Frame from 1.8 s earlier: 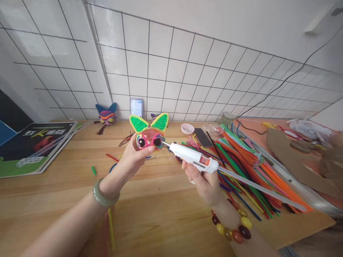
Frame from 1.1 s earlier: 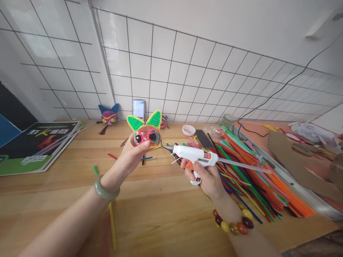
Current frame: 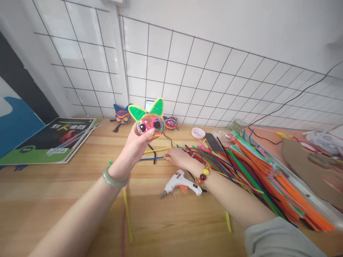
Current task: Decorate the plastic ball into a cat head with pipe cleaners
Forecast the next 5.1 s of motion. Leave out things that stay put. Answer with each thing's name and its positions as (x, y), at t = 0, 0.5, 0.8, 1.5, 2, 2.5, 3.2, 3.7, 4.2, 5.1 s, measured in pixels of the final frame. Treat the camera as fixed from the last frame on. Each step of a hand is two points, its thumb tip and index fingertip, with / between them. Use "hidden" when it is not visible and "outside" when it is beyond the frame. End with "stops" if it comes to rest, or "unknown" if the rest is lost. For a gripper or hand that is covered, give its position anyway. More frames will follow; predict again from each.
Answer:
cat head ball with green ears: (150, 125) (158, 130) (166, 134) (168, 137) (169, 137) (169, 138) (170, 138) (169, 139) (169, 140) (164, 138)
left hand: (157, 128)/(151, 120) (165, 135)/(160, 123) (175, 143)/(169, 128) (175, 151)/(169, 128) (175, 154)/(169, 128) (175, 154)/(169, 129) (177, 154)/(168, 129) (176, 154)/(169, 130) (175, 154)/(169, 132) (172, 148)/(164, 133)
right hand: (164, 158)/(166, 159) (176, 137)/(173, 138) (180, 137)/(177, 140) (180, 143)/(183, 146) (181, 144)/(182, 147) (181, 145)/(182, 148) (181, 145)/(183, 148) (180, 146)/(182, 149) (179, 146)/(181, 149) (179, 148)/(176, 150)

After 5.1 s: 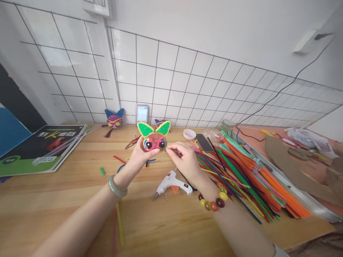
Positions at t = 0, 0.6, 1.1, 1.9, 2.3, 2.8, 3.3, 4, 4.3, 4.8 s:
cat head ball with green ears: (154, 141) (155, 142) (143, 137) (145, 138) (144, 140) (144, 141) (145, 139) (146, 139) (148, 139) (148, 136)
left hand: (161, 151)/(155, 136) (165, 152)/(152, 136) (152, 142)/(142, 133) (152, 143)/(144, 136) (150, 144)/(144, 138) (151, 145)/(144, 139) (152, 144)/(144, 138) (155, 144)/(143, 136) (156, 144)/(146, 136) (157, 143)/(146, 133)
right hand: (168, 149)/(166, 152) (169, 151)/(167, 153) (170, 244)/(182, 247) (176, 188)/(179, 186) (174, 189)/(177, 192) (175, 185)/(176, 187) (175, 184)/(175, 184) (176, 181)/(176, 183) (177, 177)/(177, 180) (188, 166)/(189, 174)

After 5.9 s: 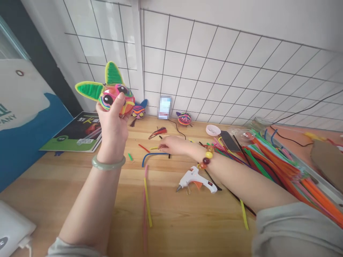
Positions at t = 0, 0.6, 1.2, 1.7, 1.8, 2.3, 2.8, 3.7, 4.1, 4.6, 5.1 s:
cat head ball with green ears: (115, 98) (129, 102) (132, 103) (130, 101) (134, 103) (176, 127) (182, 133) (184, 138) (182, 137) (189, 142) (193, 147)
pink pipe cleaner: (145, 207) (145, 207) (147, 209) (164, 186) (175, 176) (213, 146) (232, 136) (240, 130) (243, 128) (211, 147) (202, 143)
short yellow pipe cleaner: (148, 203) (148, 203) (149, 209) (152, 173) (165, 168) (215, 151) (229, 139) (226, 141) (227, 148) hidden hidden
bent blue pipe cleaner: (153, 154) (153, 154) (153, 154) (132, 164) (129, 166) (109, 175) stops
left hand: (122, 95)/(110, 94) (136, 99)/(126, 98) (140, 99)/(131, 98) (137, 97)/(128, 94) (143, 100)/(132, 97) (187, 137)/(173, 121) (193, 145)/(177, 126) (191, 151)/(181, 128) (191, 150)/(179, 128) (199, 156)/(187, 132) (203, 163)/(195, 136)
right hand: (162, 150)/(161, 153) (200, 144)/(198, 147) (149, 198)/(146, 197) (163, 185)/(155, 180) unknown

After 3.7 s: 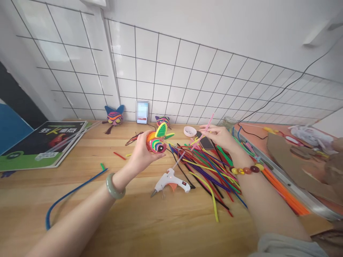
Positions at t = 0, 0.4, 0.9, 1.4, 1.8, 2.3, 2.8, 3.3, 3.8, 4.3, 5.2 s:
cat head ball with green ears: (157, 141) (155, 141) (160, 145) (164, 150) (166, 148) (166, 148) (165, 146) (166, 147) (165, 148) (163, 149) (158, 144)
pink pipe cleaner: (205, 130) (208, 128) (174, 148) (166, 145) (171, 145) (170, 143) (171, 141) (176, 139) (175, 139) (176, 139) (176, 142)
short yellow pipe cleaner: (197, 141) (201, 146) stops
left hand: (164, 154)/(154, 132) (164, 153)/(153, 133) (170, 158)/(159, 136) (174, 164)/(165, 139) (166, 147)/(168, 138) (164, 144)/(167, 137) (162, 143)/(165, 135) (157, 141)/(163, 133) (156, 138)/(166, 135) (154, 138)/(161, 136) (151, 137)/(160, 136)
right hand: (200, 132)/(198, 134) (205, 126)/(202, 128) (179, 146)/(173, 148) (170, 145)/(169, 147) (174, 143)/(173, 147) (175, 141)/(172, 144) (178, 139)/(176, 141) (184, 140)/(181, 142) (186, 144)/(178, 143) (188, 146)/(178, 143) (183, 150)/(173, 145)

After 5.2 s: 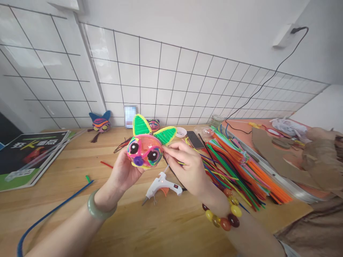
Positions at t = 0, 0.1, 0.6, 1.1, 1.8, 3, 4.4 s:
cat head ball with green ears: (145, 150) (144, 150) (142, 146) (140, 143) (145, 150) (153, 152) (159, 159)
pink pipe cleaner: (161, 146) (161, 147) (160, 151) (156, 153) (160, 169) (165, 167) (158, 156)
left hand: (136, 144)/(147, 141) (135, 143)/(147, 141) (133, 140)/(144, 139) (131, 142)/(143, 134) (134, 144)/(146, 140) (138, 148)/(145, 139) (155, 153)/(157, 145)
right hand: (169, 154)/(158, 150) (169, 154)/(157, 150) (162, 156)/(152, 154) (158, 157)/(149, 151) (163, 162)/(156, 166) (164, 159)/(160, 163) (160, 155)/(168, 158)

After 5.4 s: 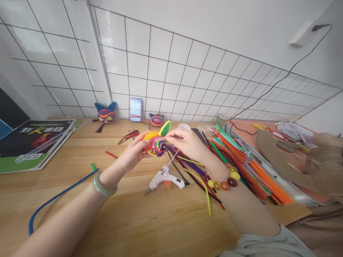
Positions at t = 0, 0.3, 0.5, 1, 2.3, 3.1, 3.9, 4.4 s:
cat head ball with green ears: (156, 143) (128, 123) (127, 123) (133, 126) (147, 133) stops
white hot glue gun: (164, 176) (164, 176) (164, 176) (163, 176) (177, 140) (179, 140) stops
pink pipe cleaner: (163, 138) (163, 145) (155, 147) (150, 151) hidden hidden hidden hidden
left hand: (151, 140)/(154, 132) (120, 122)/(128, 116) (117, 121)/(125, 116) (124, 124)/(134, 118) (158, 143)/(145, 121) (160, 146)/(148, 122) stops
right hand: (167, 137)/(165, 141) (165, 142)/(161, 145) (154, 151)/(149, 152) (166, 183)/(174, 184) (181, 151)/(179, 155) (181, 152)/(178, 154) (184, 151)/(181, 154) (184, 152)/(184, 158)

